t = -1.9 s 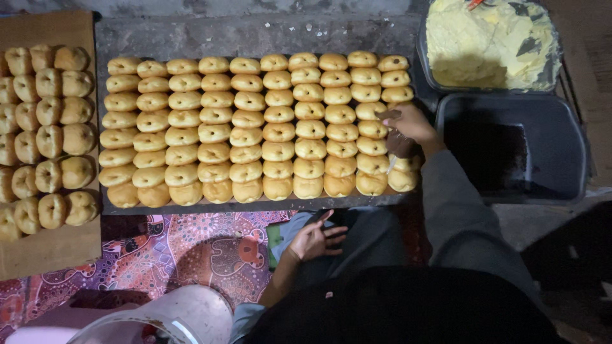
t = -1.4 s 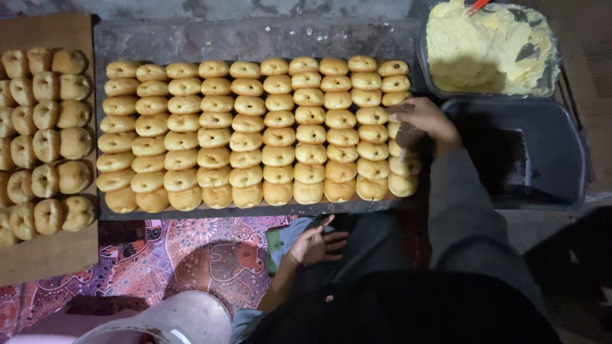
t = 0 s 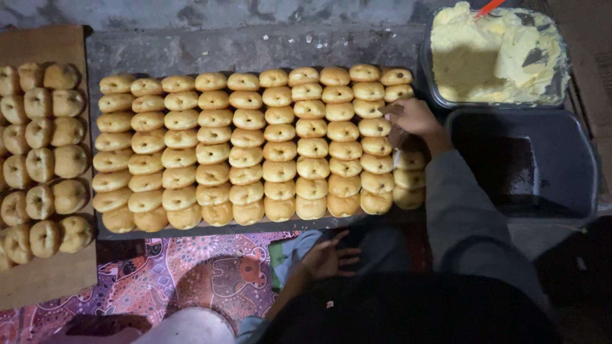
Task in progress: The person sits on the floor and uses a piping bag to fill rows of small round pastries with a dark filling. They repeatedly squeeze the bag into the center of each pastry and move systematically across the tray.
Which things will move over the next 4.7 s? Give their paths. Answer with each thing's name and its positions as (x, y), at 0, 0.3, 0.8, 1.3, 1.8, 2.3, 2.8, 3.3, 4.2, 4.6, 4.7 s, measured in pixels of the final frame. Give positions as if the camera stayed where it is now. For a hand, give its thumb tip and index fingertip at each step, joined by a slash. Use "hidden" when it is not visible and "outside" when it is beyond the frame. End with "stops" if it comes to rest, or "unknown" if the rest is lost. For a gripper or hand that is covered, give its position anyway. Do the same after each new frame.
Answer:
piping bag of dark brown filling: (402, 132) (398, 120) (394, 118) (402, 115) (397, 97) (392, 97) (399, 96) (426, 178) (346, 249) stops
left hand: (333, 241)/(348, 232) (334, 240)/(349, 233) (335, 239)/(351, 231) (335, 239)/(350, 232) (335, 244)/(352, 236) (336, 244)/(353, 235) (334, 242)/(351, 234) (341, 234)/(357, 227) (346, 273)/(345, 267) (346, 279)/(346, 265) (346, 280)/(345, 264)
right hand: (387, 118)/(390, 108) (383, 101)/(385, 93) (378, 96)/(379, 94) (390, 96)/(391, 91) (379, 77)/(385, 74) (378, 73)/(386, 74) (388, 70)/(396, 75) (452, 156)/(435, 141) (342, 241)/(345, 219) (334, 223)/(335, 213) (335, 220)/(336, 211)

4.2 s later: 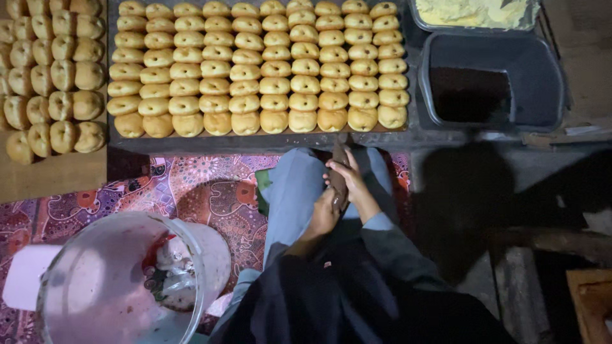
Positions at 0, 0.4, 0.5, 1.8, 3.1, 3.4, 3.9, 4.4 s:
piping bag of dark brown filling: (338, 176) (336, 176) (337, 177) (335, 180) (353, 148) (351, 149) (352, 151) (359, 142)
left hand: (338, 199)/(338, 192) (338, 203)/(338, 189) (338, 203)/(337, 187) (339, 194)/(327, 181) (356, 167)/(350, 153) (356, 166)/(350, 154) (356, 167)/(351, 155) (361, 161)/(358, 145)
right hand: (334, 165)/(338, 149) (328, 156)/(329, 149) (329, 154)/(330, 149) (336, 147)/(338, 150) (341, 123)/(356, 121) (340, 123)/(352, 124) (344, 123)/(352, 125) (346, 110)/(353, 103)

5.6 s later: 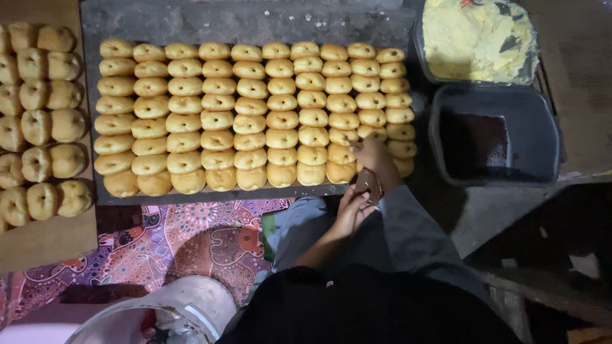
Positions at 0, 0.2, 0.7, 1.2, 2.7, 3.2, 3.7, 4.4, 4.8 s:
piping bag of dark brown filling: (367, 178) (375, 191) (365, 208) (377, 221) (371, 147) (376, 149) (382, 132) (371, 128) (379, 127)
left hand: (365, 195)/(365, 183) (363, 197)/(371, 196) (375, 237)/(372, 227) (385, 247)/(378, 241) (307, 210)/(324, 204) stops
right hand: (350, 148)/(357, 144) (361, 157)/(357, 155) (365, 195)/(361, 180) (375, 220)/(377, 193) (352, 136)/(352, 126) (358, 138)/(359, 126) (365, 120)/(365, 108) (353, 117)/(356, 103) (359, 113)/(363, 104)

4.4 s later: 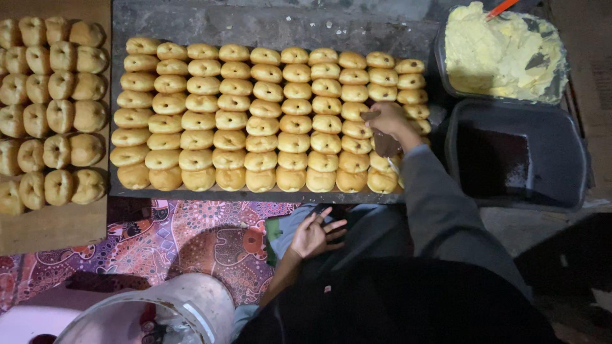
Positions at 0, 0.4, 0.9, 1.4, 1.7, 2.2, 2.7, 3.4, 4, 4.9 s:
piping bag of dark brown filling: (383, 138) (391, 137) (383, 121) (378, 123) (380, 123) (387, 106) (374, 102) (385, 103) (373, 94) (373, 97)
right hand: (366, 125)/(370, 112) (372, 122)/(376, 113) (365, 107)/(369, 101) (362, 108)/(367, 97) (366, 110)/(371, 100) (369, 92)/(372, 84) (357, 90)/(366, 88) (368, 90)/(367, 84) (355, 77)/(363, 72) (359, 77)/(366, 75)

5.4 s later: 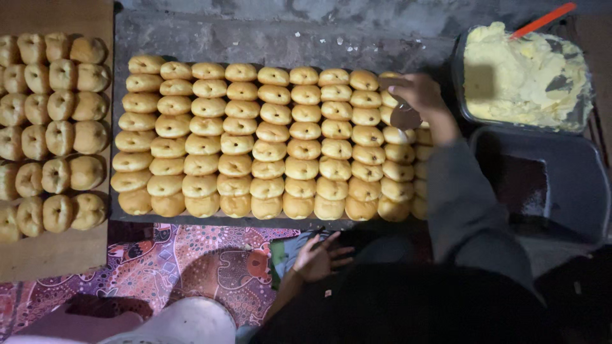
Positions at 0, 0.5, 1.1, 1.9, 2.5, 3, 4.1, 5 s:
piping bag of dark brown filling: (404, 111) (367, 242) (339, 251) (325, 240) (329, 243) (327, 248) (350, 230) (350, 212)
left hand: (318, 235)/(340, 232) (330, 240)/(355, 240) (348, 273)/(347, 263) (331, 257)/(328, 256) (335, 266)/(328, 251) (332, 271)/(323, 257) (329, 274)/(316, 259) (327, 267)/(318, 259)
right hand: (392, 88)/(394, 84) (382, 228)/(367, 211) (336, 231)/(337, 224) (324, 216)/(326, 211) (320, 222)/(326, 215) (323, 216)/(326, 220) (336, 209)/(342, 201) (334, 191)/(348, 187)

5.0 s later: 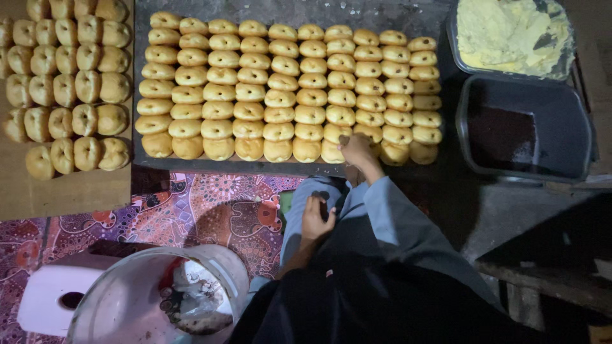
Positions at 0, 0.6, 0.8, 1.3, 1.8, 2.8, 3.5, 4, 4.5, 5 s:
piping bag of dark brown filling: (353, 167) (365, 163) (361, 150) (354, 146) (364, 148) (367, 132) (366, 112) (365, 114) (380, 110) (391, 163)
left hand: (332, 208)/(323, 201) (331, 209)/(323, 202) (331, 209)/(323, 202) (330, 208)/(322, 201) (330, 208)/(324, 202) (331, 209)/(325, 202) (330, 211)/(322, 205) (329, 209)/(322, 203) (330, 208)/(323, 202) (355, 169)/(373, 170)
right hand: (338, 147)/(350, 144) (350, 146)/(357, 142) (344, 134)/(354, 128) (339, 130)/(352, 128) (346, 130)/(357, 126) (346, 112)/(355, 112) (347, 91)/(353, 97) (348, 87)/(355, 98) (379, 84)/(372, 96) (411, 135)/(391, 133)

